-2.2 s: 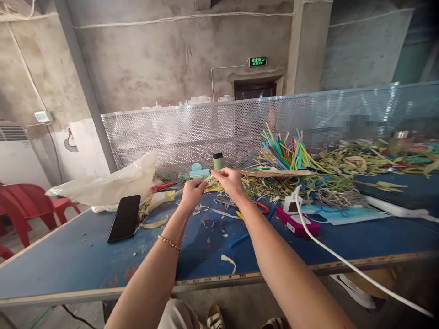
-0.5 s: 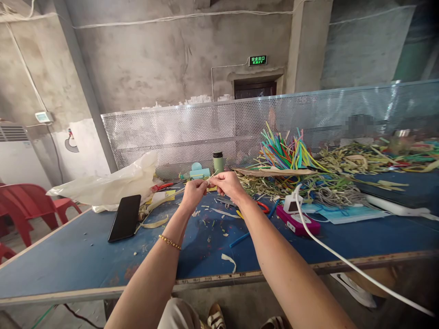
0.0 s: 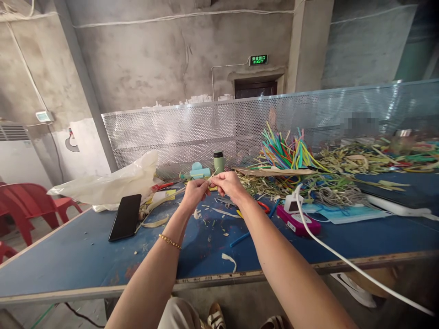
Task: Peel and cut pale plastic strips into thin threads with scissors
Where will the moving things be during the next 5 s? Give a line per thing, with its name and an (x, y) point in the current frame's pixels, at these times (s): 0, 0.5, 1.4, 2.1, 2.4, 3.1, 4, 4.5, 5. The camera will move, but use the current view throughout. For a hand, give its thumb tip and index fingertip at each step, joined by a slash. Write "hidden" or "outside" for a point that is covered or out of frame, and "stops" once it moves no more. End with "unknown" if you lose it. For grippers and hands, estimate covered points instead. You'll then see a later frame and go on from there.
yellow-handled scissors: (239, 211) (239, 211) hidden (235, 199) (239, 199) (234, 199) (251, 207) stops
bunch of thin pale strips: (209, 179) (207, 180) (199, 172) (209, 180) (208, 181) (208, 179) (205, 182) (224, 171) (231, 170)
left hand: (211, 182)/(212, 189) (208, 184)/(209, 189) (201, 176)/(201, 181) (211, 182)/(211, 188) (212, 183)/(211, 188) (213, 179)/(211, 186) (213, 179)/(210, 186) (218, 187)/(220, 191) (220, 198)/(219, 203)
right hand: (207, 177)/(213, 184) (230, 179)/(232, 184) unknown

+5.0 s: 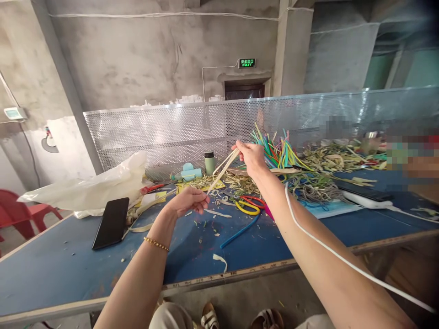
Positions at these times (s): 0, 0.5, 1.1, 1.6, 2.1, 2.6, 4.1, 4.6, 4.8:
bunch of thin pale strips: (222, 170) (207, 187) (206, 186) (202, 179) hidden hidden (191, 176) (126, 163) (79, 153)
wide pale leaf-shaped strip: (145, 202) (145, 202) (145, 202) (153, 181) (160, 163) (204, 156) (221, 165) (197, 174) (242, 143)
left hand: (211, 198)/(210, 204) (206, 177)/(214, 181) (207, 193)/(206, 203) unknown
right hand: (236, 139)/(233, 149) (196, 163)/(202, 173) (204, 173)/(206, 180) (205, 178)/(204, 182) (203, 181)/(202, 187) (198, 178)/(202, 185) (211, 181)/(211, 185) (204, 195)/(206, 195) (225, 165)/(223, 167)

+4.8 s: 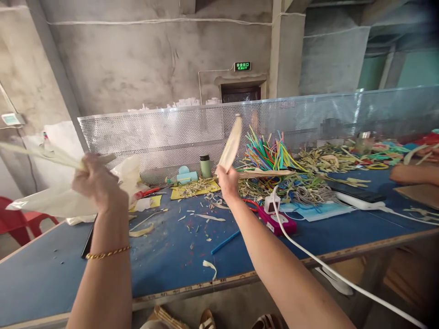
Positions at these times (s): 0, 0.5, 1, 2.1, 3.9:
bunch of thin pale strips: (62, 159) (193, 158) (176, 189) (175, 183) (174, 179)
wide pale leaf-shaped strip: (230, 146) (259, 145) (196, 171) (177, 173) (158, 179)
left hand: (92, 153)/(107, 157) (203, 165)/(206, 172) (184, 196)/(178, 199) (189, 187)/(176, 194) (183, 186)/(178, 191)
right hand: (216, 167)/(215, 170) (238, 159)/(238, 161) (190, 188)/(196, 190) (181, 194)/(189, 198) (235, 205)/(233, 202)

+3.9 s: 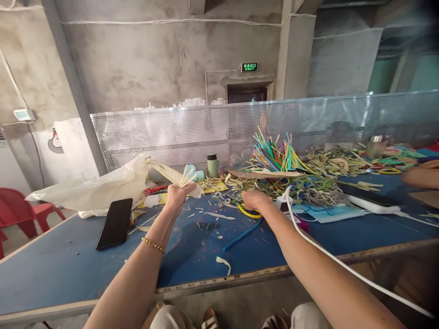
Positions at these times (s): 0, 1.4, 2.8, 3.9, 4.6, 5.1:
yellow-handled scissors: (247, 210) (221, 195) (221, 195) hidden (240, 191) (246, 211)
bunch of thin pale strips: (187, 177) hidden (181, 164) (190, 159) (198, 159) (210, 190)
wide pale leaf-shaped strip: (173, 176) hidden (175, 178) (186, 170) (192, 166) (206, 192)
right hand: (246, 206)/(242, 203) (207, 192)/(211, 190) (205, 186)/(209, 186) unknown

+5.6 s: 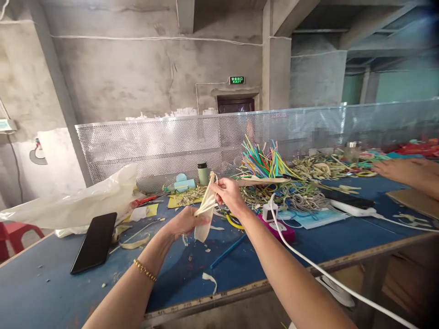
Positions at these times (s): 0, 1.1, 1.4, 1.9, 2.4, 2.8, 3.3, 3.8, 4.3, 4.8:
bunch of thin pale strips: (206, 207) (195, 214) (197, 220) (192, 228) (188, 219) (193, 217) (189, 218) (170, 193) (184, 190) (185, 191)
wide pale leaf-shaped strip: (206, 207) (197, 212) (196, 217) (194, 225) (187, 218) (193, 217) (191, 212) (172, 186) (183, 188) (182, 189)
left hand: (211, 224)/(202, 226) (196, 228)/(190, 231) (193, 232)/(186, 234) (183, 237)/(178, 236) (179, 233)/(174, 231) (187, 231)/(182, 232) (182, 230)/(177, 229) (183, 195)/(173, 201) (195, 202)/(187, 206) (195, 204)/(188, 208)
right hand: (208, 183)/(215, 187) (231, 177)/(230, 183) (226, 178)/(223, 183) (233, 176)/(232, 178) (212, 189)/(216, 196) (214, 181)/(214, 190) (232, 178)/(233, 188) (198, 194)/(201, 201) (193, 204)/(195, 209) (195, 206)/(197, 209)

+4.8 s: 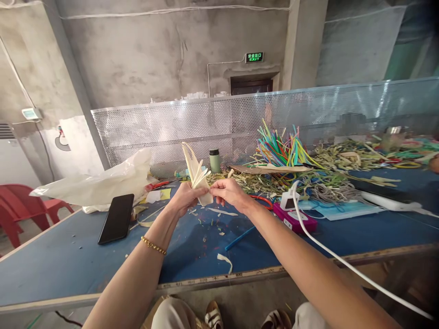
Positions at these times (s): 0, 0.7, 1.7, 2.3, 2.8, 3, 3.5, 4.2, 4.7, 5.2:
bunch of thin pale strips: (200, 176) (202, 178) (194, 176) (193, 173) (112, 172) (130, 166) (158, 182) (190, 175) (196, 177) (201, 177)
wide pale leaf-shaped strip: (196, 175) (195, 176) (194, 172) (209, 174) (117, 155) (142, 165) (155, 184) (195, 181) (197, 180) (199, 181)
single thin pale thread: hidden hidden hidden (228, 173) (231, 181) (229, 179) (219, 173) (215, 173) (214, 173) (205, 172)
left hand: (210, 190)/(203, 193) (210, 193)/(201, 194) (210, 191)/(199, 192) (209, 188)/(203, 193) (134, 158)/(137, 162) (158, 165)/(154, 169) (170, 194)/(158, 194) (203, 189)/(192, 194) (207, 192)/(195, 195) (209, 193)/(198, 196)
right hand: (210, 192)/(211, 195) (212, 196)/(212, 197) (210, 191)/(210, 192) (226, 185)/(224, 189) (232, 192)/(236, 192) (230, 192)/(233, 192) (220, 190)/(223, 192) (217, 188)/(219, 191) (215, 189)/(219, 192) (209, 194)/(213, 198)

